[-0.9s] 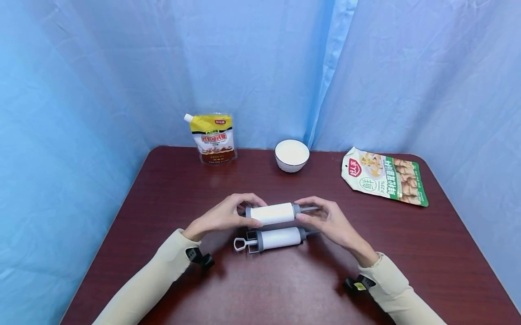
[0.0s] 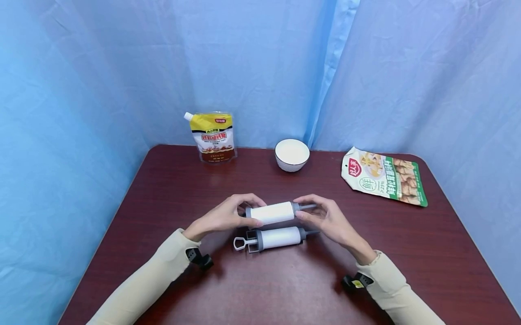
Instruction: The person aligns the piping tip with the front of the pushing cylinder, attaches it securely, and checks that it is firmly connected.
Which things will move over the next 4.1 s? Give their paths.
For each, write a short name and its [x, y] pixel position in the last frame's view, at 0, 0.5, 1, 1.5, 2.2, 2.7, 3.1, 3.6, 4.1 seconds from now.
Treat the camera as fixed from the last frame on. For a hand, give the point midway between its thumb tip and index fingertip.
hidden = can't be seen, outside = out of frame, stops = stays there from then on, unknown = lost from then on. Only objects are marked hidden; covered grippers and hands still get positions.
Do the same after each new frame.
white and gray piping syringe: [272, 213] [274, 213] [276, 211] [277, 207] [274, 203] [272, 199] stops
left hand: [269, 215] [270, 215] [273, 214] [273, 210] [271, 204] [268, 200] [268, 198] stops
right hand: [299, 208] [300, 208] [301, 204] [302, 201] [298, 198] [295, 193] [294, 191] [294, 192] [302, 188]

